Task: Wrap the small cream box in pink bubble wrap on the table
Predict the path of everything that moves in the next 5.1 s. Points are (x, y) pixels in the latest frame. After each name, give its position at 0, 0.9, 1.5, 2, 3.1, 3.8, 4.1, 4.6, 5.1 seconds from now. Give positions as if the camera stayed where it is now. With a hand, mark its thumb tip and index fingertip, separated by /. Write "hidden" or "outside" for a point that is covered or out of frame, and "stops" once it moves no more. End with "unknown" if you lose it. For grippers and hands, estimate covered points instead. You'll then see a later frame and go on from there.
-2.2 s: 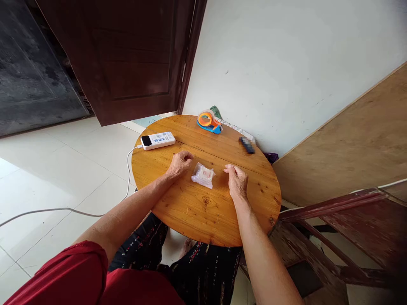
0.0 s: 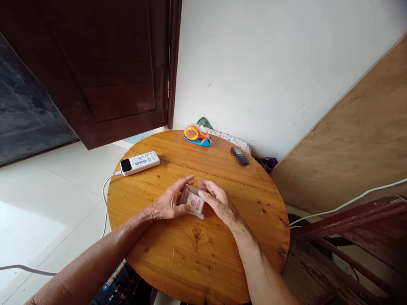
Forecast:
pink bubble wrap sheet: (193, 202) (193, 212) (189, 215) (196, 200) (193, 194) (196, 189) (200, 192) (191, 204) (196, 205)
small cream box: (193, 202) (183, 223) (183, 224) (187, 213) (189, 206) (246, 198) stops
left hand: (192, 208)/(194, 176) (190, 196)/(193, 176) (192, 196)/(196, 193) (186, 186)/(189, 179) (177, 173)/(171, 179) (172, 176)/(171, 166) (189, 200)/(193, 182) (175, 260)/(187, 252) (190, 217)/(197, 185)
right hand: (199, 191)/(197, 184) (211, 179)/(212, 186) (192, 190)/(199, 191) (216, 178)/(211, 182) (213, 180)/(214, 183) (221, 181)/(221, 178) stops

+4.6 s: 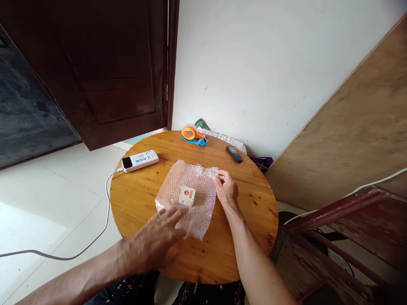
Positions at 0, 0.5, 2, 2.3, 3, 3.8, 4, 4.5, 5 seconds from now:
left hand: (173, 246)/(185, 239) (187, 208)/(193, 179) (192, 225)/(193, 194) (188, 228)/(187, 194) (135, 207)/(142, 194) (136, 207)/(144, 195) stops
right hand: (215, 176)/(216, 172) (215, 177)/(216, 173) (211, 190)/(203, 183) (197, 192)/(193, 182) (194, 189)/(191, 180) stops

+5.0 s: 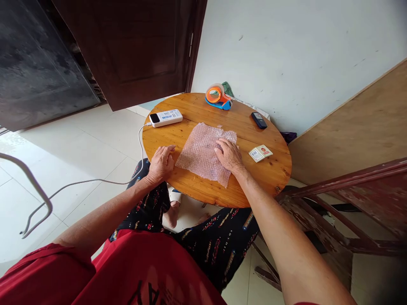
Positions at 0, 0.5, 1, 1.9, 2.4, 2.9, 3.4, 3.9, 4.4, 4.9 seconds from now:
pink bubble wrap sheet: (205, 153) (205, 153) (205, 153) (205, 153) (205, 153) (205, 153) (205, 153) (213, 153) (216, 150) (219, 146)
small cream box: (260, 153) (260, 153) (260, 153) (262, 154) (221, 145) (216, 148) (217, 146) (219, 146) (219, 145) (222, 141)
left hand: (169, 156)/(176, 148) (170, 158)/(177, 150) (174, 158)/(180, 150) (224, 178)/(223, 157) (198, 154)/(207, 137) (198, 159)/(206, 143) (196, 177)/(203, 172) (196, 172)/(198, 173) (205, 176)/(205, 166) (205, 156)/(207, 157)
right hand: (216, 148)/(215, 142) (217, 149)/(215, 142) (218, 150)/(215, 143) (259, 156)/(265, 147) (217, 153)/(214, 141) (216, 159)/(214, 145) (217, 158)/(217, 142) (218, 156)/(217, 145) (217, 157)/(216, 147) (214, 157)/(215, 148)

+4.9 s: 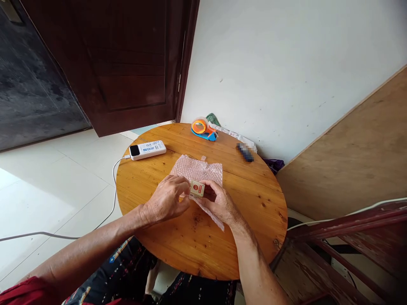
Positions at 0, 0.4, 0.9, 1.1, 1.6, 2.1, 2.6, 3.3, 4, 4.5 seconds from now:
pink bubble wrap sheet: (199, 186) (199, 181) (201, 186) (202, 188) (202, 182) (193, 181) (196, 180) (209, 192) (203, 187) (196, 182)
left hand: (185, 197)/(187, 199) (189, 191)/(191, 191) (191, 191)/(192, 190) (191, 194)/(192, 193) (192, 190)/(195, 189) (169, 182)/(169, 176) (179, 186)/(179, 184) (191, 196)/(193, 199) (196, 196)/(192, 197) (199, 196)/(196, 196)
right hand: (195, 198)/(197, 186) (212, 197)/(207, 177) (206, 191)/(208, 195) (205, 194)/(207, 197) (203, 201)/(197, 200) (196, 202)/(190, 196) (195, 202)/(190, 195) (228, 212)/(235, 202) (209, 191)/(215, 179) (200, 189)/(200, 180)

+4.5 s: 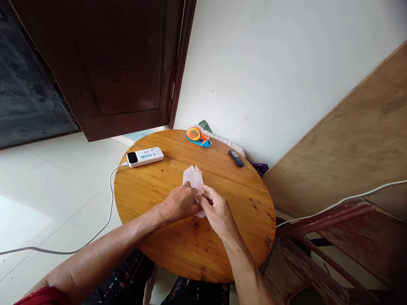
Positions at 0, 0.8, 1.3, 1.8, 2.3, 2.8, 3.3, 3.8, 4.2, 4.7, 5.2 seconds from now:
pink bubble wrap sheet: (194, 188) (196, 192) (197, 195) (197, 193) (196, 192) (196, 192) (195, 189) (196, 187) (194, 198) (195, 213) (195, 202)
left hand: (198, 202)/(195, 201) (193, 205)/(197, 183) (193, 208)/(197, 180) (194, 208)/(204, 197) (194, 210)/(205, 197) (193, 208)/(204, 199) (192, 206)/(198, 203) (191, 204)/(198, 196) (189, 201)/(187, 180) (189, 218)/(196, 201) (192, 202)/(190, 199)
right hand: (199, 195)/(197, 186) (217, 193)/(214, 177) (203, 173)/(202, 162) (206, 174)/(209, 170) (199, 173)/(201, 174) (200, 175)/(203, 182) (198, 174)/(198, 177) (198, 179)/(198, 178) (200, 195)/(197, 195) (197, 217)/(194, 212) (198, 201)/(194, 198)

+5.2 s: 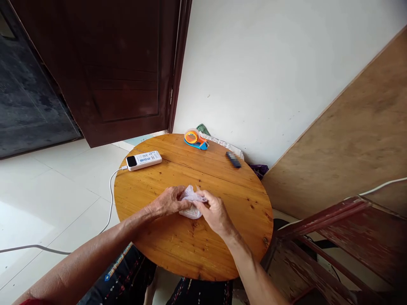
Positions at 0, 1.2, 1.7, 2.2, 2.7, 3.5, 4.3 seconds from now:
pink bubble wrap sheet: (191, 202) (189, 196) stops
left hand: (189, 202)/(187, 200) (189, 193)/(189, 177) (190, 189)/(189, 176) (191, 190)/(190, 176) (190, 189)/(190, 177) (191, 189)/(189, 173) (189, 191)/(189, 173)
right hand: (194, 201)/(190, 198) (194, 182)/(191, 185) (194, 184)/(189, 184) (195, 188)/(188, 187) (195, 192)/(189, 188) (195, 195)/(192, 194) (195, 199)/(193, 184)

